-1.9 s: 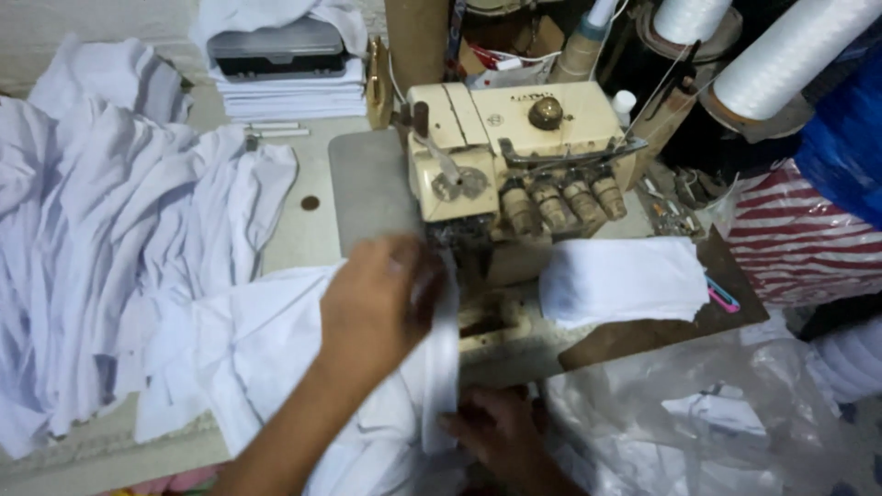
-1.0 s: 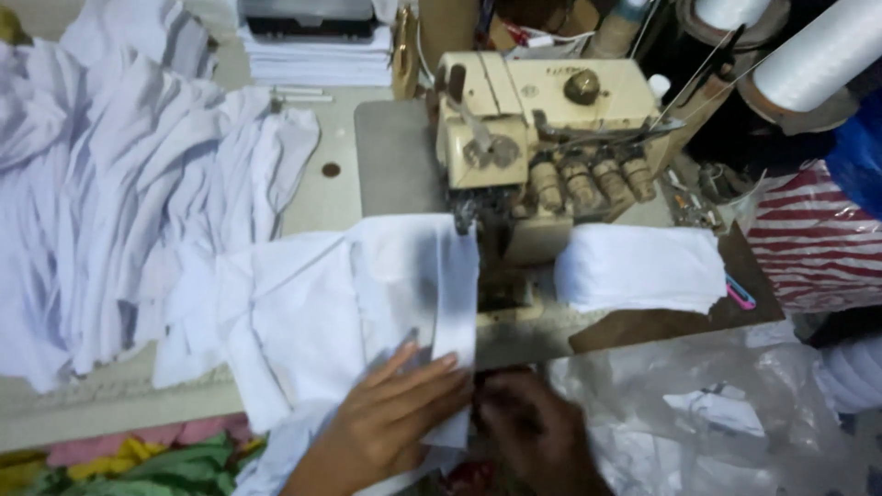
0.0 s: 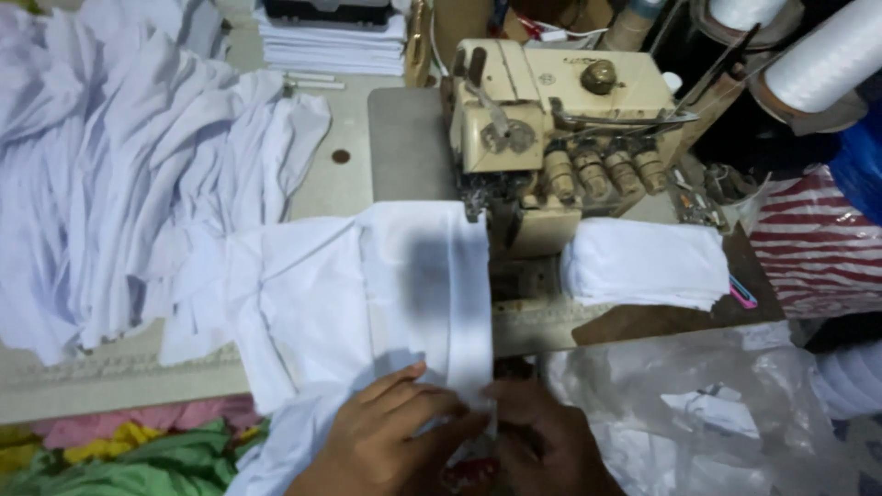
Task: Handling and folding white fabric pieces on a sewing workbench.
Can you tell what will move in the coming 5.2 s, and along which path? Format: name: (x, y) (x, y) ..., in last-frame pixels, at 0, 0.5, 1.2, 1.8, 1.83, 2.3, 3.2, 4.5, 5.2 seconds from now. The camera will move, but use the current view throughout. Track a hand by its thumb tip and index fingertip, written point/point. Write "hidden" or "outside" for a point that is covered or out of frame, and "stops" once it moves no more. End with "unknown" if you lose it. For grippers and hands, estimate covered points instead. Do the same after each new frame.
white garment piece: (356, 296) (359, 299) (362, 280) (362, 211) (360, 208) (375, 232) (368, 321) hidden hidden
white garment piece: hidden hidden hidden hidden hidden hidden hidden (366, 306) (377, 355)
white fabric cuff strip: (469, 306) (475, 324) (482, 306) (479, 207) (478, 208) (420, 118) hidden hidden hidden
left hand: (483, 454)/(479, 420) (476, 295)/(484, 264) (467, 294)/(494, 284) (459, 274)/(449, 276) (457, 265)/(443, 271) (416, 187)/(436, 174) (434, 389)/(426, 359) (420, 320)/(419, 322) (434, 338)/(439, 330)
right hand: (497, 432)/(486, 396) (489, 444)/(462, 422) (488, 422)/(477, 405) (501, 275)/(482, 260) (499, 266)/(482, 250) (545, 357)/(539, 341) (506, 382)/(472, 376) (441, 405)/(453, 377) (461, 396)/(470, 342)

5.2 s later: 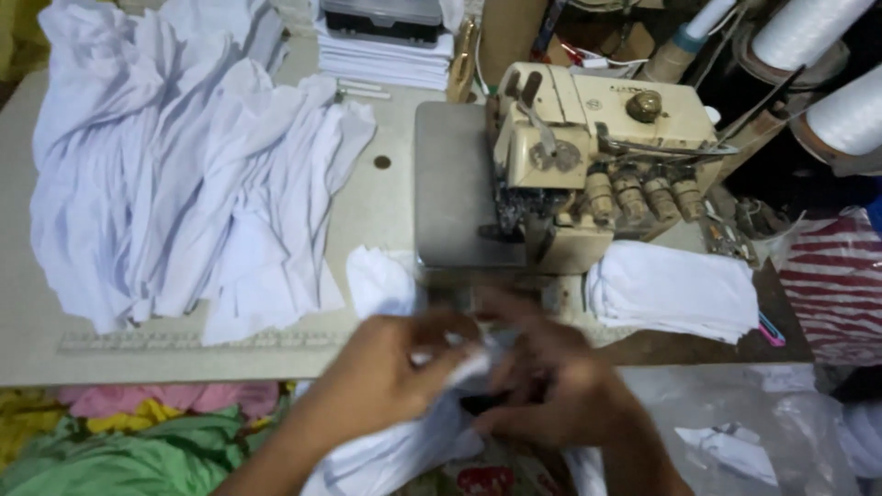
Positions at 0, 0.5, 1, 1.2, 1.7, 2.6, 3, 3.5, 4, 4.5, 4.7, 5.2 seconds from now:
white garment piece: (407, 358) (331, 310) (409, 312) (353, 315) (353, 311) (362, 291) stops
white fabric cuff strip: hidden hidden (679, 276) (679, 276) (679, 276) (690, 275) (683, 280) (703, 289) (692, 287) (686, 290) (688, 295) (599, 300)
left hand: (466, 347)/(469, 340) (218, 240)/(215, 209) (454, 211)/(443, 162) (439, 250)/(453, 237) (488, 286)/(504, 255) (613, 293)/(625, 286) (641, 286)/(675, 236) (636, 280)/(658, 251) (621, 308)/(658, 287) (594, 308)/(646, 289) (622, 296)/(649, 290) (597, 284)/(629, 247)
right hand: (484, 406)/(497, 355) (495, 327)/(517, 321) (457, 418)/(454, 425) (447, 438)/(452, 454) (502, 431)/(492, 432) (708, 316)/(715, 298) (751, 287)/(759, 280) (778, 282)/(772, 269) (761, 295)/(760, 288) (758, 307)/(743, 296) (759, 308)/(742, 296) (612, 375)/(615, 376)

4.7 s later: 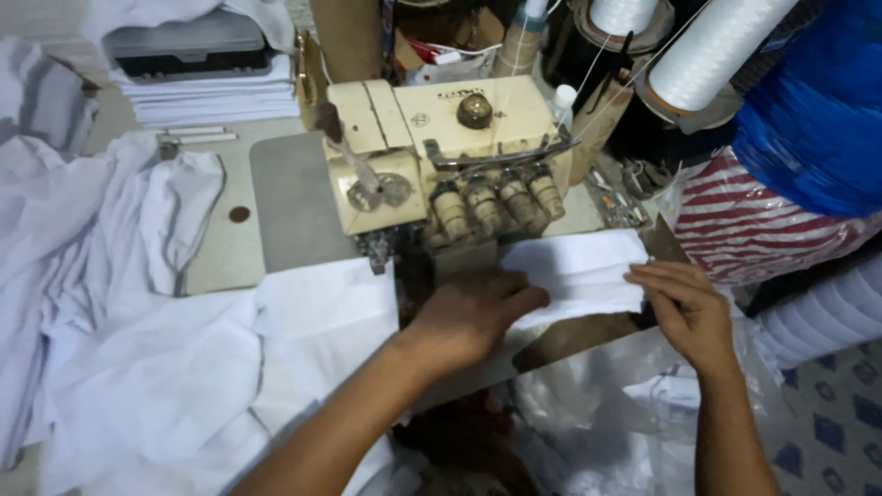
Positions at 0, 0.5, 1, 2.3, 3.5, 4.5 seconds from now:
white garment piece: (234, 372) (234, 372) (244, 399) (242, 389) (247, 383) (247, 379)
white fabric cuff strip: (579, 293) (481, 335) (380, 367) (377, 366) (363, 406) (372, 392)
left hand: (515, 312)/(538, 300) (446, 348)/(469, 299) (368, 293)/(360, 253) outside/(368, 468) (337, 470)/(353, 455) (368, 360)/(395, 353)
right hand: (650, 284)/(633, 275) (534, 384)/(537, 384) (396, 451)/(418, 372) (425, 445)/(446, 420) outside/(390, 489) outside

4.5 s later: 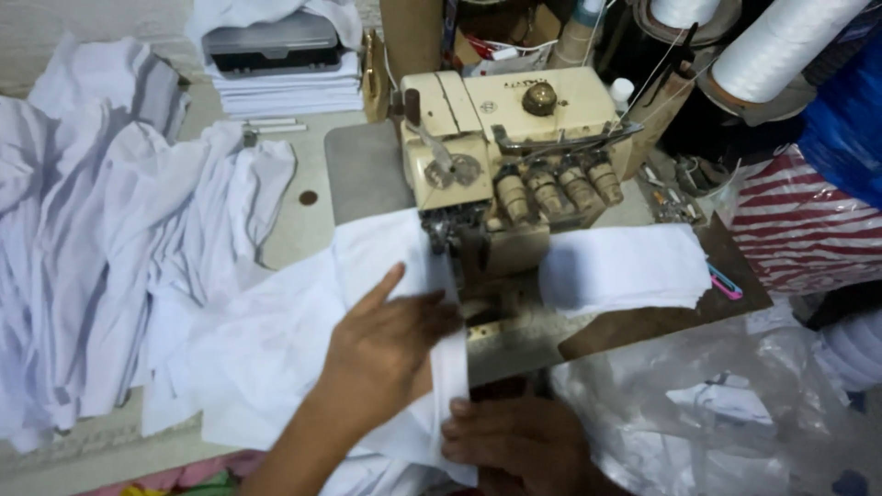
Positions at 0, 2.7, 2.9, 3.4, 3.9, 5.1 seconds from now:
white garment piece: hidden (317, 388) (296, 429) (202, 385) (339, 360) (343, 336)
left hand: (435, 325)/(459, 321) (270, 393)/(271, 405) outside (61, 392)/(32, 339) (368, 254)/(361, 238) (527, 346)/(554, 309)
right hand: (472, 469)/(448, 448) outside (449, 479)/(425, 386) (398, 479)/(452, 450) (409, 424)/(418, 424) (563, 405)/(563, 402)

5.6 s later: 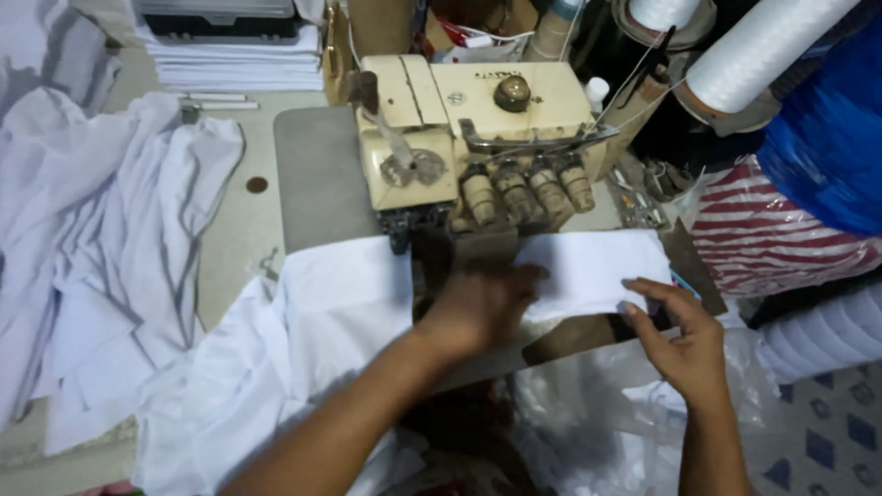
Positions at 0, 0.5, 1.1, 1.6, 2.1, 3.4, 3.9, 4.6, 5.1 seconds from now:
white garment piece: (289, 351) (289, 351) (289, 351) (289, 351) (289, 351) (265, 390) (265, 373) (286, 363) (283, 371)
white fabric cuff strip: (595, 273) (595, 271) (607, 266) (603, 286) (595, 283) (393, 373) (398, 365) (397, 350) (400, 355)
left hand: (529, 299)/(546, 275) (536, 283)/(572, 244) (545, 300)/(562, 283) (555, 285)/(555, 285) (551, 284)/(544, 274) (410, 337)/(403, 274) (356, 397)/(400, 360) (358, 485)/(372, 482) (354, 477)/(363, 470)
right hand: (629, 308)/(631, 285) (604, 291)/(632, 266) (692, 261)/(683, 248) (673, 280)/(667, 275) (655, 277)/(655, 264) (390, 467)/(389, 453) (413, 466)/(440, 390) (408, 455)/(399, 446) (425, 469)/(433, 432)

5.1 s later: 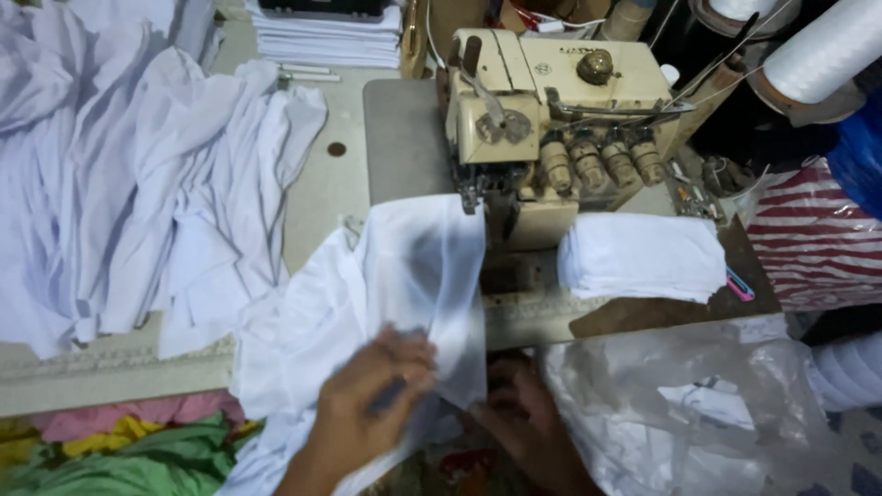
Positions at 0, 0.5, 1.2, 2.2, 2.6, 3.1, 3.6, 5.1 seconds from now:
white garment piece: (358, 303) (352, 307) (357, 301) (370, 312) (388, 298) (382, 276) (390, 235) (310, 441)
white fabric cuff strip: (462, 300) (455, 305) (464, 302) (464, 321) (465, 295) (477, 290) (474, 217) hidden
left hand: (427, 386)/(434, 383) (403, 396)/(409, 394) (439, 423)/(457, 404) (456, 292)/(474, 268) (458, 250)/(466, 244) (463, 321)/(495, 288) (454, 268)/(458, 256) (254, 324)/(258, 295)
right hand: (475, 408)/(483, 378) (450, 420)/(465, 421) (481, 401)/(499, 387) (477, 439)/(441, 423) (471, 387)/(450, 382) (503, 418)/(474, 400) (484, 263)/(473, 255) outside

